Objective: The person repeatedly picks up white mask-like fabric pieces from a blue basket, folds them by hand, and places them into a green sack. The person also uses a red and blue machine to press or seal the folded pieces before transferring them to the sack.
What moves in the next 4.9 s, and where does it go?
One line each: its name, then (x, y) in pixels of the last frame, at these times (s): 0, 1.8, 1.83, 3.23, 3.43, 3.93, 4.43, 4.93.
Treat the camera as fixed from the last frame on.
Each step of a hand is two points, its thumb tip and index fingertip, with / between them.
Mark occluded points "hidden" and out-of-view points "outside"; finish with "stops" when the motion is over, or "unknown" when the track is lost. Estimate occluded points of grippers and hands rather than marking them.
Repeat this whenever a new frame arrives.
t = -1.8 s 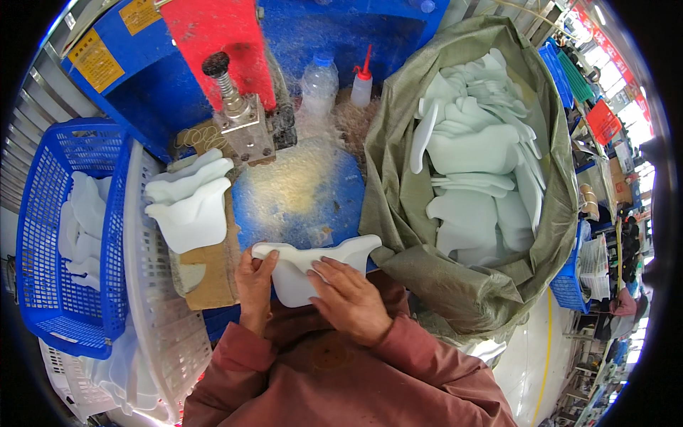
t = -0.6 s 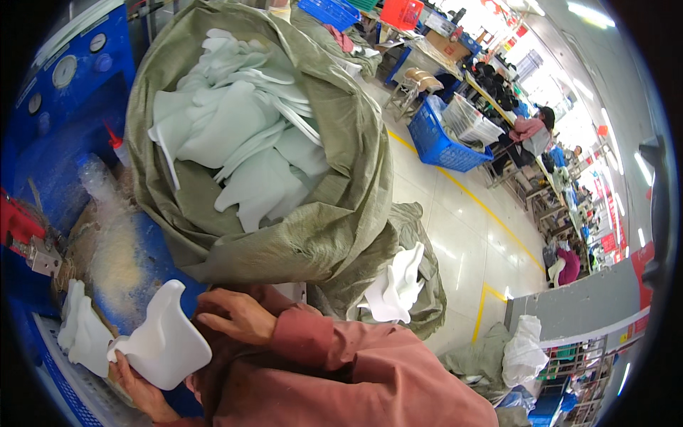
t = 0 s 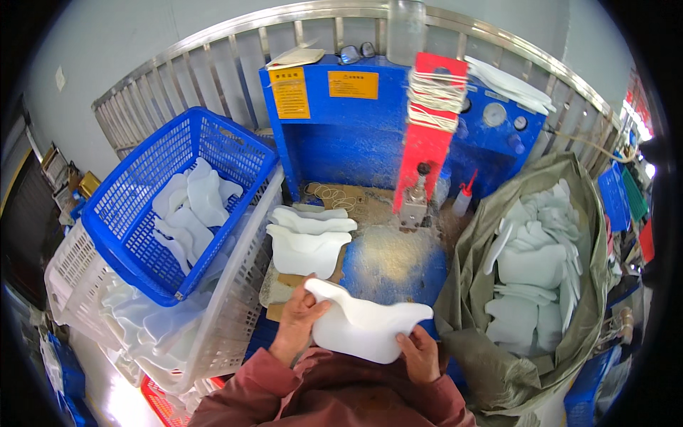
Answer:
white curved foam piece with edge strip: (188, 230) (188, 230) (188, 230) (170, 194) (185, 199) (364, 270) (371, 294) (378, 293)
left hand: (327, 304)/(316, 277) (237, 250)/(239, 233) (219, 236)/(220, 220) (162, 192)/(162, 186) (177, 191)/(179, 188) (368, 296)/(385, 281) (330, 301)/(311, 267) (328, 290)/(322, 266)
right hand: (398, 337)/(395, 329) (357, 274)/(361, 281) (357, 278)/(363, 286) (370, 318)/(371, 313) (344, 308)/(343, 283) (365, 306)/(360, 293) (393, 312)/(394, 294) (395, 298)/(392, 289)

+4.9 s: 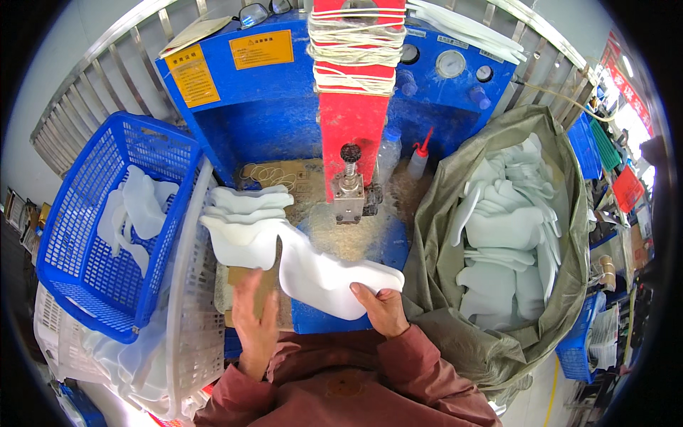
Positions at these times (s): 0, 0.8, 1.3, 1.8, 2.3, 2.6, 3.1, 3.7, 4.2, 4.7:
white curved foam piece with edge strip: (333, 284) (350, 273) (357, 249) (358, 247) (354, 244) (352, 251) (339, 258) (322, 268) (311, 272) (320, 279)
left hand: (275, 295)/(262, 271) (317, 273)/(315, 264) (321, 244)/(325, 243) (323, 241)/(327, 238) (326, 236)/(330, 233) (321, 243)/(324, 238) (298, 254)/(302, 249) (278, 267)/(282, 258) (265, 275)/(269, 265) (290, 286)/(287, 277)
right hand: (352, 290)/(348, 278) (354, 279)/(342, 267) (360, 261)/(349, 253) (358, 272)/(354, 257) (368, 258)/(365, 247) (357, 270)/(357, 252) (347, 260)/(334, 254) (331, 268)/(323, 249) (316, 273)/(307, 253) (326, 284)/(314, 269)

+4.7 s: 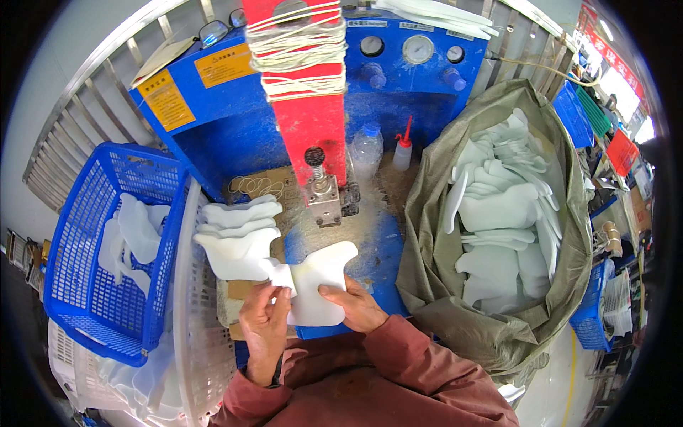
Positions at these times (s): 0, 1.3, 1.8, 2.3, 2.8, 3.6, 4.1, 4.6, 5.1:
white curved foam piece with edge strip: (311, 284) (316, 286) (314, 286) (313, 287) (312, 298) (313, 305) (316, 304) (321, 308) (315, 319)
left hand: (285, 294)/(282, 285) (310, 294)/(298, 280) (311, 294)/(300, 282) (311, 294)/(302, 283) (299, 297)/(286, 274) (311, 307)/(301, 285) (314, 308)/(305, 287) (320, 307)/(313, 287) (334, 309)/(325, 288)
right hand: (320, 288)/(308, 274) (326, 301)/(318, 277) (323, 300)/(315, 280) (320, 307)/(315, 281) (324, 305)/(313, 290) (317, 315)/(308, 306) (317, 317)/(311, 308) (335, 300)/(333, 276) (347, 291)/(344, 280)

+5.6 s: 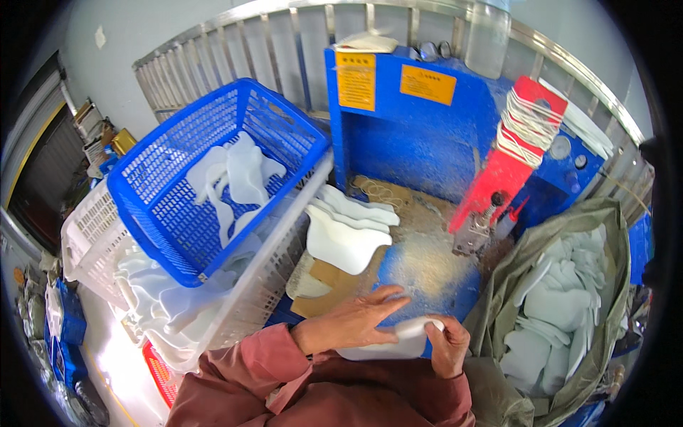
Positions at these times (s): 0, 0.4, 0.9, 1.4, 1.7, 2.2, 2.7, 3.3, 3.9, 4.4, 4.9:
white curved foam piece with edge strip: (393, 342) (391, 339) (363, 308) (322, 261) (325, 269) (337, 273) (331, 267) (350, 262) stops
white curved foam piece with edge strip: (246, 171) (246, 171) (246, 171) (246, 171) (246, 171) (250, 170) (238, 134) (416, 285) (423, 304) (433, 296) (441, 282)
left hand: (397, 333)/(409, 303) (392, 344)/(393, 328) (356, 311)/(374, 287) (278, 208)/(284, 184) (239, 193)/(227, 188) (237, 186)/(233, 185) (230, 159)/(230, 155) (356, 326)/(355, 313) (408, 297)/(407, 280) (405, 287)/(401, 279) (418, 276)/(416, 268)
right hand: (427, 326)/(427, 318) (410, 342)/(414, 327) (383, 303)/(383, 296) (359, 264)/(357, 271) (360, 284)/(366, 298) (367, 293)/(365, 303) (367, 287)/(370, 297) (419, 302)/(412, 292) (417, 308)/(407, 298) (436, 311)/(424, 294) (440, 297)/(429, 289)

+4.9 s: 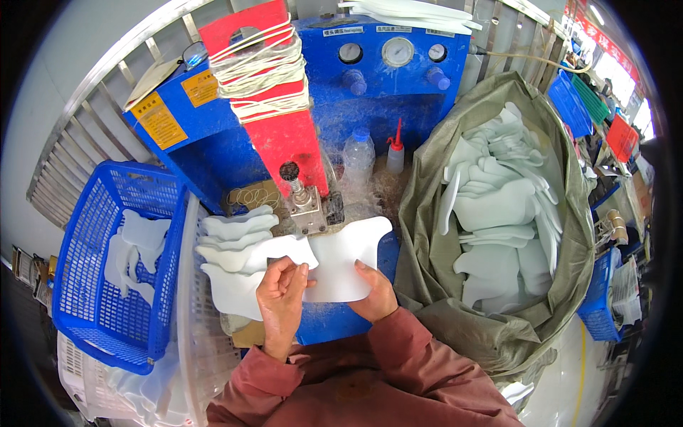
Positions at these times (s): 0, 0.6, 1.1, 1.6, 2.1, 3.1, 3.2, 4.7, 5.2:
white curved foam piece with edge strip: (331, 264) (337, 254) (338, 253) (335, 256) (332, 257) (321, 266) (318, 265) (296, 284) (300, 292)
left hand: (304, 270)/(300, 262) (306, 268)/(300, 258) (304, 261)/(302, 256) (301, 262)/(299, 256) (293, 267)/(292, 256) (282, 276)/(280, 266) (279, 276)/(277, 266) (255, 299)/(253, 289) (277, 312)/(266, 299)
right hand: (346, 274)/(333, 270) (357, 260)/(346, 255) (358, 255)/(357, 241) (359, 251)/(352, 238) (345, 269)/(340, 257) (331, 279)/(325, 265) (330, 270)/(323, 258) (309, 284)/(294, 277) (318, 296)/(304, 286)

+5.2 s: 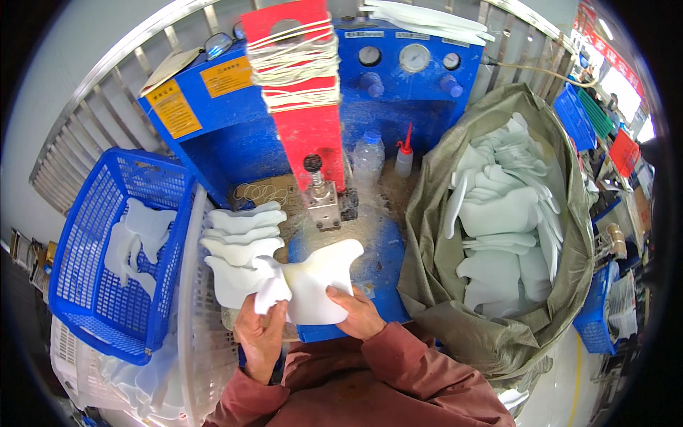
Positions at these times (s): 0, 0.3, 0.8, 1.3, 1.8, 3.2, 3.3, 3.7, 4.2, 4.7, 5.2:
white curved foam piece with edge strip: (309, 286) (315, 290) (316, 289) (318, 288) (318, 287) (319, 290) (319, 290) (320, 291) (315, 292) (316, 297) (325, 300)
left hand: (282, 307)/(272, 293) (288, 309)/(283, 294) (301, 300)/(292, 287) (305, 298)/(297, 287) (306, 297)/(298, 286) (313, 291)/(304, 275) (312, 290)/(304, 275) (313, 291)/(305, 276) (310, 293)/(300, 272) (309, 294)/(302, 275) (312, 296)/(307, 276)
right hand: (325, 292)/(310, 282) (334, 296)/(321, 278) (332, 298)/(322, 280) (331, 298)/(321, 279) (328, 298)/(318, 281) (325, 303)/(318, 284) (325, 303)/(318, 284) (325, 303)/(318, 286) (324, 304)/(316, 286) (320, 314)/(313, 296) (331, 293)/(324, 283)

